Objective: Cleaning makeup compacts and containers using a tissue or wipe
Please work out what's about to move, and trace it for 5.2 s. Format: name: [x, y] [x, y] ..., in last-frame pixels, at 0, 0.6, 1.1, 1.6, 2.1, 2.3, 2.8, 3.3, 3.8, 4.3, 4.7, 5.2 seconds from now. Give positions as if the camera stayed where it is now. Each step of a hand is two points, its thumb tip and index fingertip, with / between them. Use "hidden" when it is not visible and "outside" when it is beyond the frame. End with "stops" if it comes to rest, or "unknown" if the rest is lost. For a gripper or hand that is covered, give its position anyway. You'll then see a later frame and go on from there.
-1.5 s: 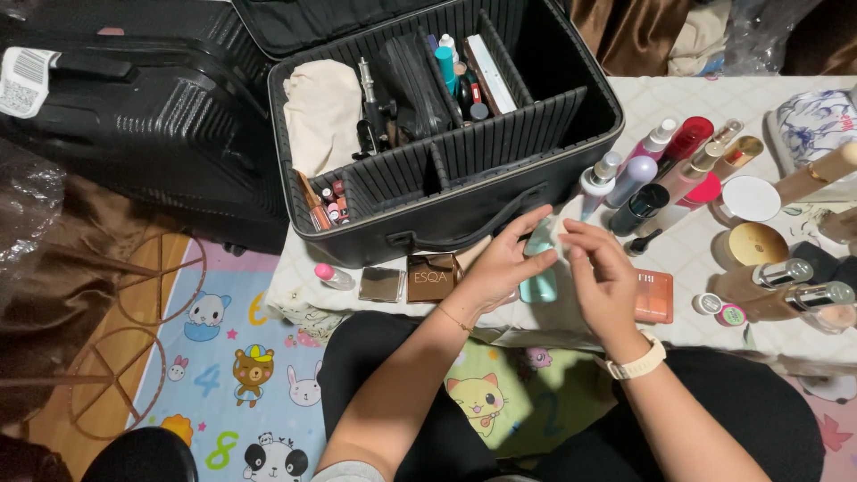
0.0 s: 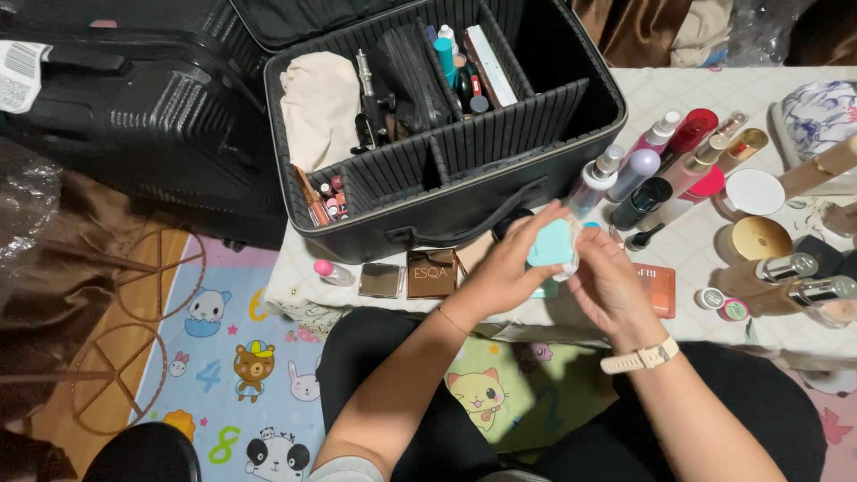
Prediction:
mint green blush compact: [550, 245] [556, 230] [563, 228] [537, 232] [550, 246] [547, 245] [539, 238] [534, 236] [545, 227] [552, 231] [539, 223] [521, 238]
white tissue wipe: [572, 254] [580, 249] [573, 249] [558, 249] [567, 231] [565, 225] [556, 237] [553, 240] [569, 239] [571, 223] [554, 242] [560, 234]
left hand: [560, 270]/[555, 202] [557, 249]/[559, 209] [545, 233]/[564, 211] [523, 214]/[536, 204] [541, 231]/[552, 220] [534, 232]/[546, 221] [525, 226]/[534, 214] [516, 224]/[527, 214] [536, 224]/[533, 200] [545, 230]/[552, 213] [527, 224]/[530, 203] [511, 205]/[532, 213]
right hand: [574, 235]/[581, 242] [595, 228]/[596, 228] [595, 226]/[596, 225] [559, 235]/[568, 236] [570, 229]/[576, 233] [568, 230]/[574, 235] [556, 242]/[562, 243] [545, 254]/[551, 256] [573, 238]/[578, 240] [573, 236]/[578, 239] [550, 246]/[557, 248] [559, 249]/[564, 252]

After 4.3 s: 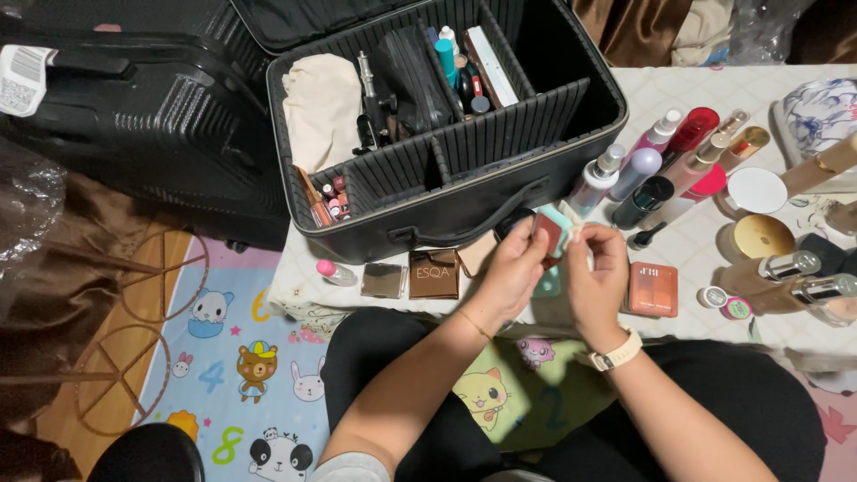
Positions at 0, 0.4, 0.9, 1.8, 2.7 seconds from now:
mint green blush compact: [553, 230] [540, 222] [522, 237] [528, 245] [530, 249]
white tissue wipe: [572, 222] [554, 241] [561, 233] [547, 246] [562, 234]
left hand: [546, 229]/[553, 212] [528, 223]/[531, 202] [511, 205]/[533, 212] [517, 213]/[552, 207] [519, 216]/[560, 215]
right hand: [574, 235]/[579, 238] [551, 245]/[558, 247] [559, 248]/[565, 251] [520, 253]/[548, 216] [552, 230]/[544, 227]

